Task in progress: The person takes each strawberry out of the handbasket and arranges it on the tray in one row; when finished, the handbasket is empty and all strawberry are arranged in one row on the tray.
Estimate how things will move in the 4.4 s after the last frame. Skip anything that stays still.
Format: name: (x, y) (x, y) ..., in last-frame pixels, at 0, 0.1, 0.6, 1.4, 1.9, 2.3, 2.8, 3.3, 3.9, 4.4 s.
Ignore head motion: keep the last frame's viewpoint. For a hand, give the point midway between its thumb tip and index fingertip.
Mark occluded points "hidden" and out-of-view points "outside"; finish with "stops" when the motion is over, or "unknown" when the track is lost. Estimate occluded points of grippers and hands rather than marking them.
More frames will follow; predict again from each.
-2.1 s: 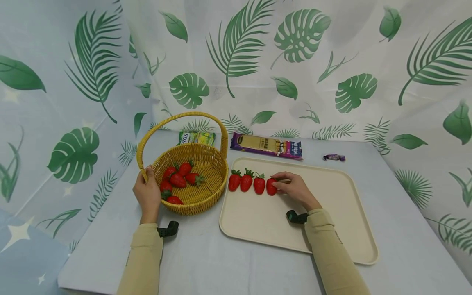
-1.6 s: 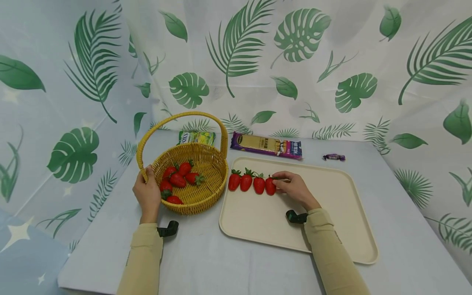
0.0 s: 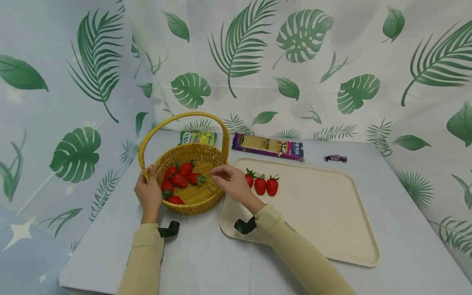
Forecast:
red strawberry: (176, 201) (176, 201) (176, 201) (176, 201) (176, 201) (176, 201) (174, 199) (179, 200) (183, 196) (181, 192)
right hand: (220, 175) (214, 177) (199, 181) (191, 198) (190, 199) (186, 200) (185, 199) (186, 199) (186, 190) (189, 190)

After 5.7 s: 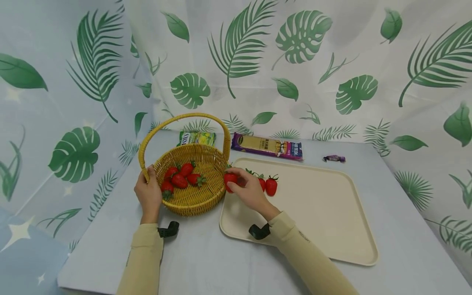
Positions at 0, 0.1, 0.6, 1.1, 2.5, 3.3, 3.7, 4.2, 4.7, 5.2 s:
red strawberry: (231, 179) (235, 179) (255, 177) (273, 178) (297, 183) (289, 187) (286, 189) stops
right hand: (235, 176) (240, 176) (261, 174) (279, 174) (305, 176) (297, 181) (294, 183) (295, 183) (296, 183) (301, 181)

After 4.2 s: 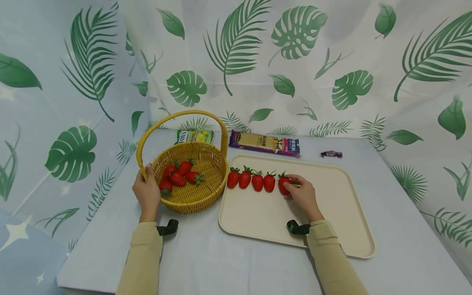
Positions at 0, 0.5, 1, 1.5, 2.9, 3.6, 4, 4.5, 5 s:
right hand: (293, 179) (294, 179) (299, 177) (281, 175) (204, 174) (196, 169) (195, 173) (195, 184) (197, 185)

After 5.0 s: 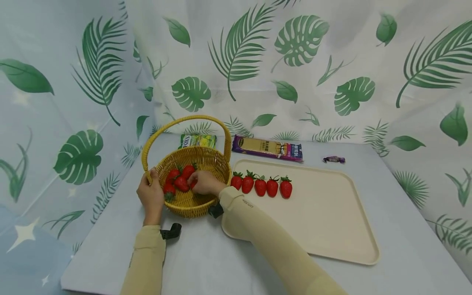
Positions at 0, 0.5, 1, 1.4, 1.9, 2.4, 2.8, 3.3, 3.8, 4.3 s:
red strawberry: (192, 184) (193, 181) (193, 179) (198, 174) (209, 175) (238, 175) (262, 171) (286, 169) (302, 179) (302, 185)
right hand: (200, 188) (198, 188) (197, 182) (202, 176) (217, 174) (247, 168) (268, 167) (292, 162) (309, 172) (307, 178)

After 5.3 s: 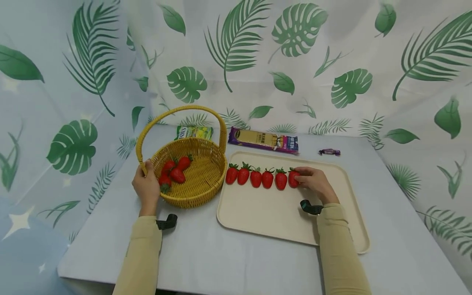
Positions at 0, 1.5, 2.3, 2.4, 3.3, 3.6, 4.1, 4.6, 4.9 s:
right hand: (303, 173) (302, 173) (247, 162) (237, 163) (195, 170) (190, 172) (184, 179) (182, 183) (183, 187)

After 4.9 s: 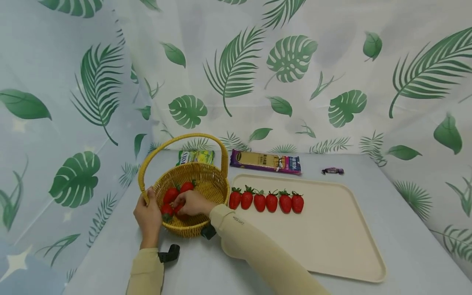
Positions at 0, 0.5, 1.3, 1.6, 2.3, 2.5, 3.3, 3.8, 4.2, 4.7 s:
red strawberry: (179, 207) (181, 206) (209, 193) (226, 192) (275, 186) (286, 187) (315, 189) (321, 195) (316, 203) (312, 203)
right hand: (185, 211) (187, 209) (212, 188) (229, 186) (278, 179) (290, 178) (319, 181) (324, 190) (321, 198) (317, 199)

